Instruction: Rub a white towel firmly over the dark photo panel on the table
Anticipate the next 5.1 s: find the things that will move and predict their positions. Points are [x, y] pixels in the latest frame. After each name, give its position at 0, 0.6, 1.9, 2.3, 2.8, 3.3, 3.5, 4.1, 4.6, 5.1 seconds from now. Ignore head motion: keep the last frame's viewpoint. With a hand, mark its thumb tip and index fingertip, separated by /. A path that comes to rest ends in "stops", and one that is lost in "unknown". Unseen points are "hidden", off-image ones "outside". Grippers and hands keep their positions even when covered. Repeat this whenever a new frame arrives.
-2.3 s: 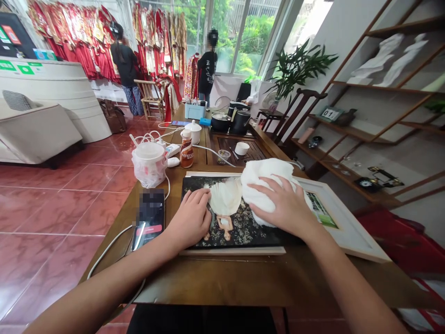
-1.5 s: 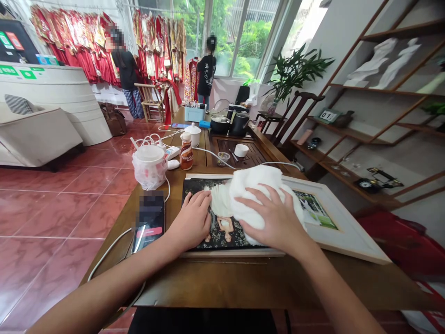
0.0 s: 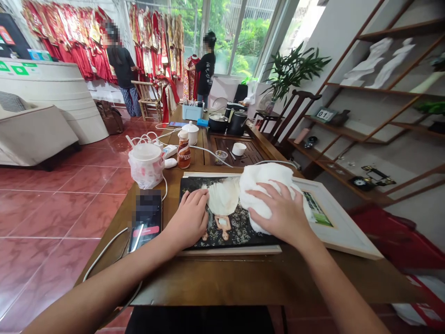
white towel: [271, 197] [255, 201] [267, 201] [240, 206] [267, 201] [257, 202] [272, 200] [244, 204] [266, 200] [250, 202]
right hand: [253, 207]/[249, 194] [232, 218]/[227, 202] [243, 213]/[241, 199] [221, 225]/[216, 207] [243, 213]/[241, 200] [240, 216]/[236, 202] [253, 211]/[249, 198] [226, 222]/[223, 206] [241, 213]/[239, 201] [234, 219]/[229, 204]

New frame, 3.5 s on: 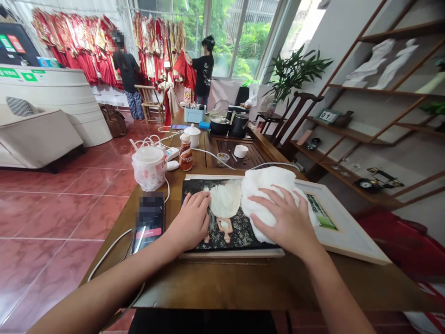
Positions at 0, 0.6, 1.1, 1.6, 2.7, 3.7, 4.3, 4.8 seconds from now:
white towel: [274, 201] [246, 206] [267, 202] [251, 203] [267, 203] [270, 202] [237, 206] [280, 203]
right hand: [254, 213]/[250, 200] [228, 224]/[224, 208] [243, 215]/[240, 202] [236, 220]/[230, 205] [254, 218]/[247, 203] [252, 215]/[247, 202] [216, 225]/[212, 209] [262, 215]/[256, 201]

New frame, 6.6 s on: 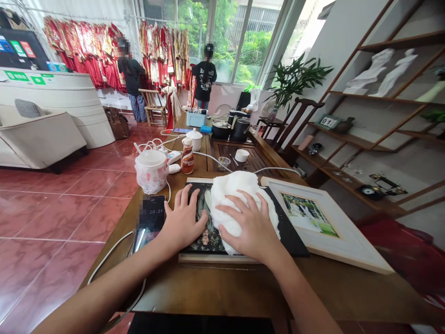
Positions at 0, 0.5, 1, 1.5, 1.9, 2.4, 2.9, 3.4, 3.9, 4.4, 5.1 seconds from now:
white towel: [242, 209] [243, 209] [242, 210] [265, 207] [269, 207] [243, 208] [281, 207] [240, 208] [278, 208] [245, 209] [277, 209]
left hand: [204, 211]/[200, 192] [205, 210]/[194, 187] [211, 217]/[209, 197] stops
right hand: [220, 225]/[216, 210] [222, 226]/[217, 211] [221, 226]/[217, 211] [247, 222]/[242, 207] [247, 220]/[244, 206] [225, 225]/[220, 209] [259, 217]/[256, 204] [217, 224]/[213, 209] [259, 220]/[254, 206] [223, 226]/[220, 210] [257, 220]/[253, 206]

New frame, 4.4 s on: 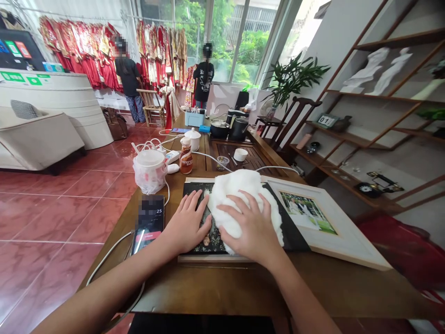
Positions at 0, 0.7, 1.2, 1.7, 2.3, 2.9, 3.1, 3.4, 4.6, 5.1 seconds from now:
white towel: [244, 208] [276, 207] [243, 209] [276, 207] [244, 208] [272, 206] [249, 206] [246, 206] [264, 206] [262, 208]
left hand: [211, 217]/[209, 197] [212, 217]/[211, 197] [211, 217]/[211, 198] [212, 217]/[211, 197] [211, 218]/[211, 198] [215, 223]/[208, 197] [218, 225]/[210, 197] [217, 224]/[209, 197] [214, 220]/[211, 197] [215, 220]/[211, 198]
right hand: [222, 225]/[219, 210] [256, 219]/[252, 205] [220, 227]/[216, 211] [257, 217]/[252, 204] [222, 224]/[219, 209] [247, 215]/[245, 203] [226, 221]/[225, 207] [227, 222]/[223, 208] [244, 219]/[240, 205] [237, 221]/[234, 206]

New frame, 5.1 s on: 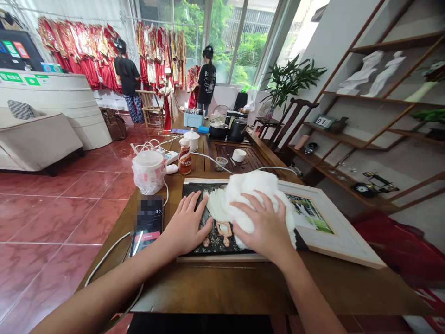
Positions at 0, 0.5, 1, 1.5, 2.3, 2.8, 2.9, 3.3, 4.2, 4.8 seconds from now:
white towel: [259, 208] [264, 206] [255, 207] [263, 207] [238, 205] [273, 203] [270, 202] [237, 202] [257, 206] [279, 207]
right hand: [234, 220]/[231, 206] [245, 217]/[241, 204] [232, 221]/[228, 208] [245, 218]/[239, 205] [216, 219]/[213, 205] [253, 211]/[249, 200] [247, 210]/[244, 199] [215, 215]/[213, 202] [233, 217]/[231, 205] [257, 217]/[253, 203]

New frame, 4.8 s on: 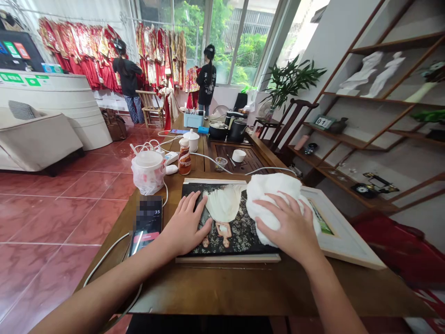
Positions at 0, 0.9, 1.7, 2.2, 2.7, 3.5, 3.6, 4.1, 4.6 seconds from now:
white towel: [280, 208] [270, 211] [255, 213] [269, 208] [254, 206] [241, 203] [247, 202] [273, 201] [236, 199]
right hand: [258, 217]/[254, 203] [252, 223]/[246, 208] [235, 228]/[230, 212] [246, 218]/[243, 205] [235, 219]/[230, 205] [220, 215]/[217, 203] [227, 213]/[223, 200] [252, 210]/[249, 198] [230, 220]/[219, 203]

